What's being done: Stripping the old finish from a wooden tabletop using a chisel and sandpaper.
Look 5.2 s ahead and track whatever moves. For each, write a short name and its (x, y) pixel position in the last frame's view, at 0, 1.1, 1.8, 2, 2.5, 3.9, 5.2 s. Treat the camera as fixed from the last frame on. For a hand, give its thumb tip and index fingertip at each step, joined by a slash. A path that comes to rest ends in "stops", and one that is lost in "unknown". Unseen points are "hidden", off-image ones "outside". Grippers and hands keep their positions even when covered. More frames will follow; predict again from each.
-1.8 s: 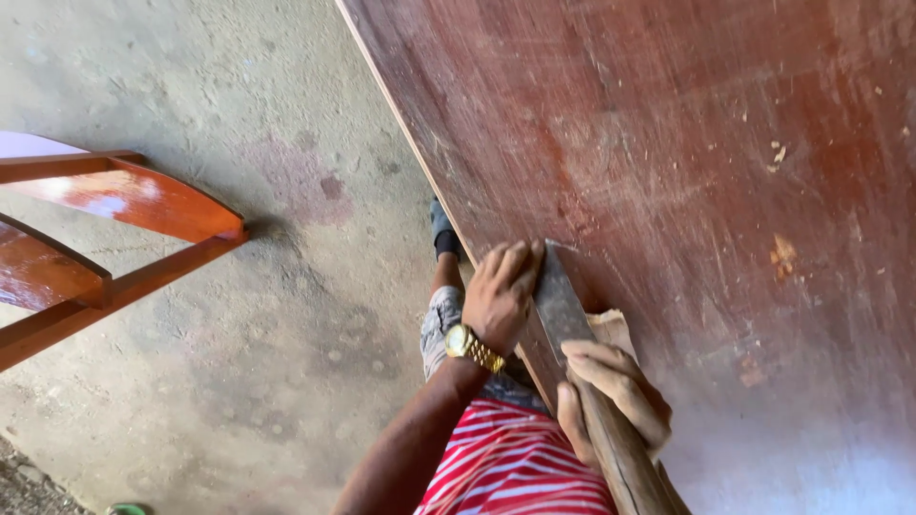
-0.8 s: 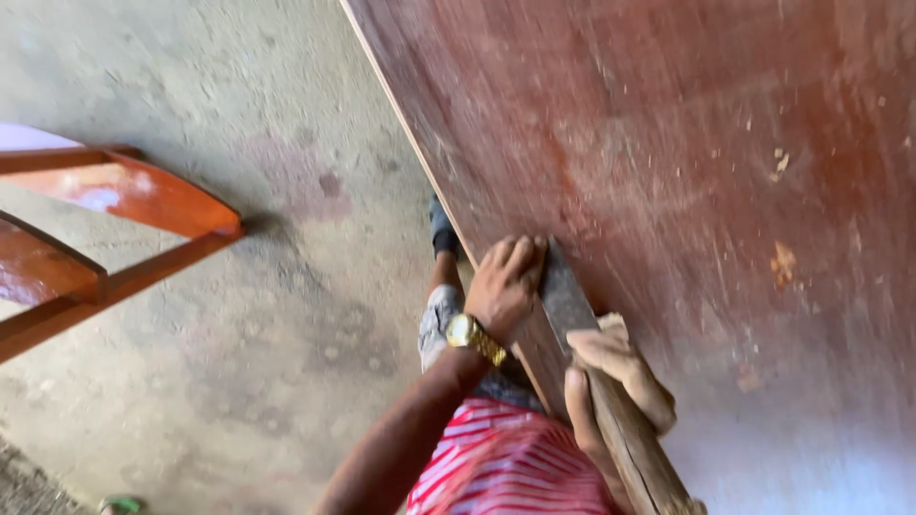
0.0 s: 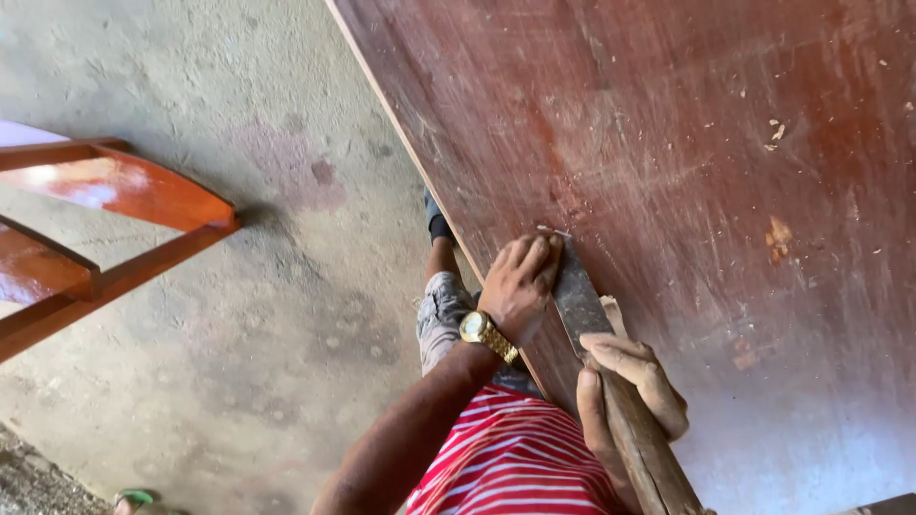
wide chisel with wooden handle: (600, 365) (604, 364) (612, 371) (605, 364) (591, 357) (568, 355) (590, 362)
left hand: (549, 276)/(555, 233) (547, 270)/(558, 226) (555, 287)/(566, 250) (550, 281)/(566, 234) (535, 255)/(548, 214) (519, 262)/(534, 216) (534, 268)/(556, 227)
right hand: (584, 359)/(598, 346) (589, 356)/(603, 340) (604, 360)/(620, 349) (597, 356)/(613, 340) (582, 350)/(599, 333) (558, 341)/(573, 321) (581, 360)/(597, 348)

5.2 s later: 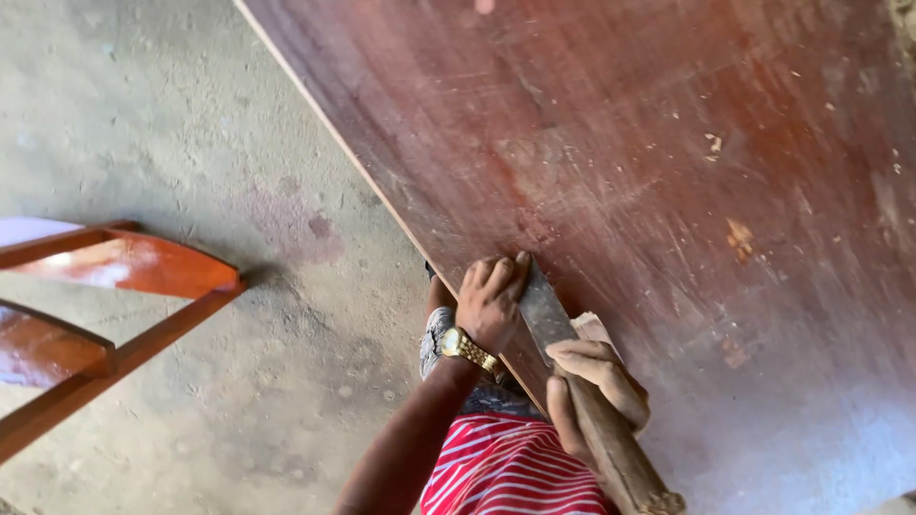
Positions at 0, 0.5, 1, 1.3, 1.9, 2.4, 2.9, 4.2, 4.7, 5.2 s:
wide chisel with wooden handle: (568, 372) (792, 492) outside (690, 373) (646, 193) (673, 228) (659, 230) outside outside outside
folded piece of sandpaper: (591, 335) (591, 335) (526, 273) (497, 261) (485, 227) (485, 227) (485, 227) (571, 323) (600, 376) (591, 370)
left hand: (513, 289)/(526, 249) (567, 325)/(539, 276) (550, 288)/(539, 240) (597, 261)/(582, 212) (651, 197)/(656, 134) (663, 225)/(671, 177) (653, 219)/(661, 180) (576, 295)/(549, 264) (593, 379)/(598, 343) (669, 399)/(674, 344)
right hand: (551, 370)/(563, 357) (775, 496)/(781, 478) outside (671, 365)/(692, 349) (627, 178)/(643, 150) (657, 219)/(672, 196) (640, 212)/(653, 192) outside outside outside

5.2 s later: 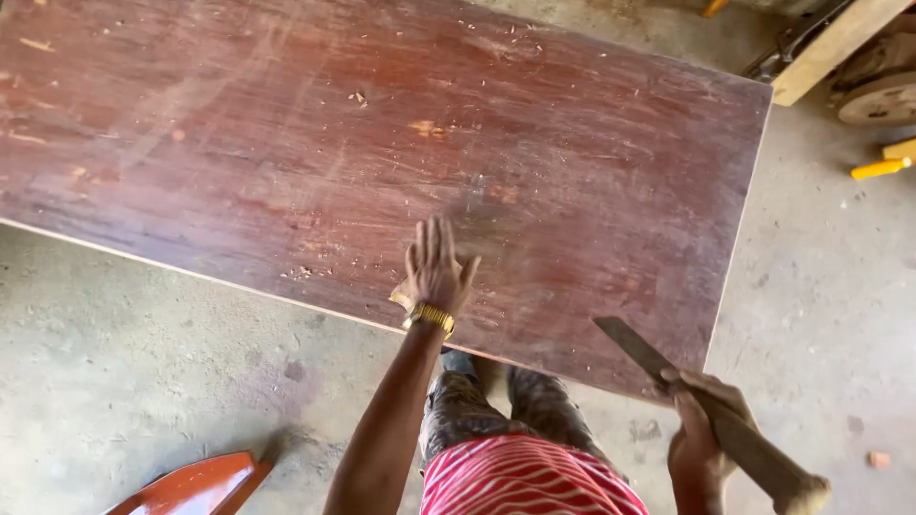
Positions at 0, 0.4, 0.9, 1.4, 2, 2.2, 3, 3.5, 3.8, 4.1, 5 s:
wide chisel with wooden handle: (684, 391) (732, 330) (763, 291) (815, 228) (617, 108) (554, 99) (550, 67) (549, 77) (530, 80) (543, 89) (540, 76)
left hand: (478, 261)/(444, 224) (525, 169)/(485, 137) (565, 163)/(516, 149) (634, 212)/(599, 182) (596, 131)/(566, 113) (519, 130)/(497, 110) (543, 70)/(512, 62) (542, 81)/(518, 73) (526, 82)/(502, 75) (538, 92)/(509, 85) (535, 80)/(508, 72)

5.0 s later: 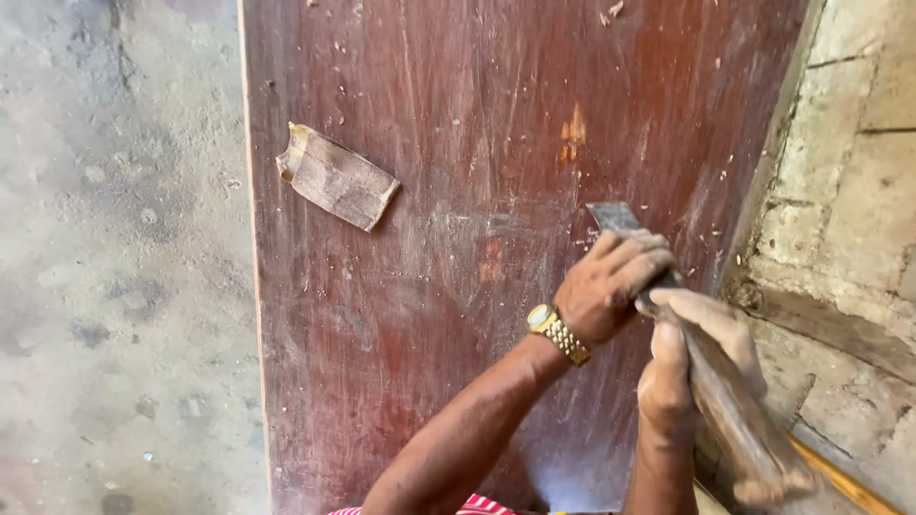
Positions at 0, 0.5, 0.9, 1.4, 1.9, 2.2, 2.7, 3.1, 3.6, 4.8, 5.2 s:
wide chisel with wooden handle: (667, 310) (661, 321) (661, 317) (632, 257) (617, 351) (578, 293) (577, 277) (574, 316) (557, 296) (553, 269) (545, 346)
left hand: (657, 288)/(669, 251) (650, 302)/(658, 270) (648, 293)/(663, 262) (635, 228)/(639, 194) (618, 312)/(619, 285) (580, 263)/(585, 233) (583, 249)/(581, 219) (586, 290)/(574, 261) (574, 270)/(568, 245) (568, 242)/(561, 212) (568, 312)/(553, 287)
right hand: (673, 328)/(684, 308) (662, 329)/(672, 317) (667, 326)/(675, 313) (634, 277)/(651, 258) (615, 366)/(632, 343) (567, 316)/(579, 296) (563, 308)/(579, 288) (561, 325)/(573, 312) (539, 307)/(550, 291) (538, 283)/(553, 262) (531, 358)/(541, 341)

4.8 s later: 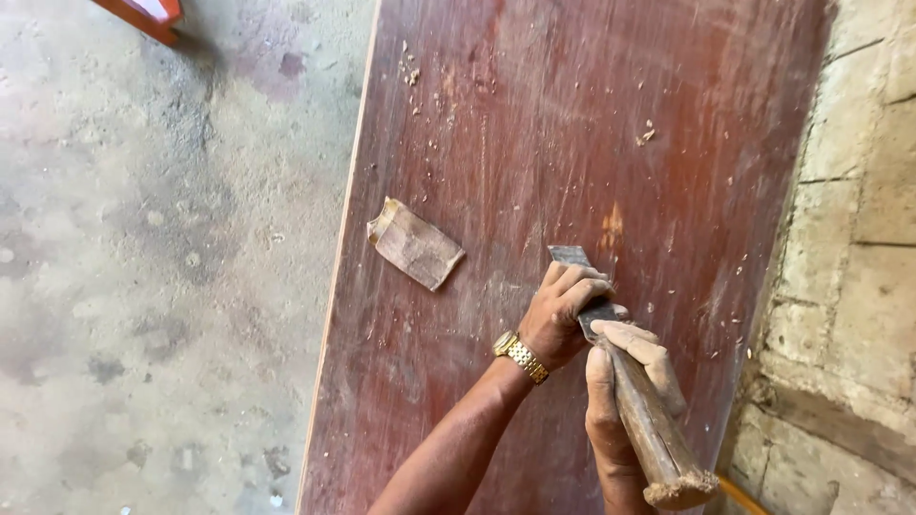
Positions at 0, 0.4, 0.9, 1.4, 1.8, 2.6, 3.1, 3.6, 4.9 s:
wide chisel with wooden handle: (604, 339) (595, 408) (604, 357) (613, 363) (617, 383) (614, 365) (618, 382) (619, 385) (630, 423)
left hand: (611, 318)/(607, 292) (610, 381)/(596, 357) (614, 343)/(608, 314) (625, 336)/(617, 308) (631, 356)/(615, 331) (630, 327)/(617, 304) (635, 359)/(617, 334) (633, 357)/(620, 331) (616, 391)/(619, 359)
right hand: (600, 347)/(613, 331) (590, 414)/(599, 399) (599, 375)/(611, 365) (600, 370)/(614, 356) (613, 388)/(625, 375) (603, 354)/(616, 339) (616, 391)/(629, 371) (613, 387)/(624, 375) (635, 447)/(648, 427)

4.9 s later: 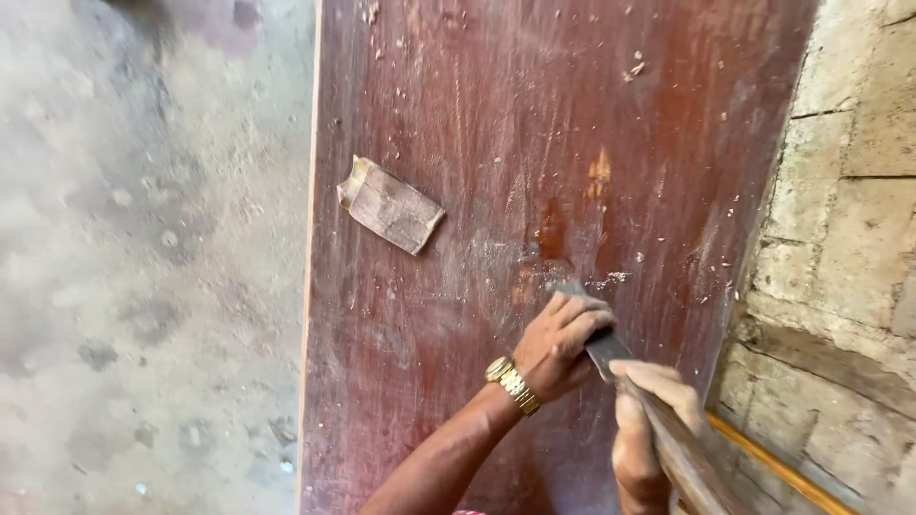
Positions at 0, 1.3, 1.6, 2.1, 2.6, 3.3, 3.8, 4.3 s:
wide chisel with wooden handle: (621, 378) (420, 480) (373, 459) (376, 464) (374, 454) stops
folded piece of sandpaper: (391, 206) (391, 206) (391, 206) (383, 207) (476, 406) (484, 376) (542, 359) (563, 238)
left hand: (606, 346)/(609, 314) (395, 426)/(403, 425) (354, 422)/(344, 420) (358, 440)/(338, 449) (466, 411)/(473, 397) (359, 336)/(306, 315) stops
right hand: (627, 401)/(639, 380) outside/(501, 513) (494, 429)/(510, 398) (384, 255)/(415, 198) (496, 454)/(503, 413) (505, 394)/(494, 378) (531, 388)/(531, 358) (536, 266)/(547, 230)

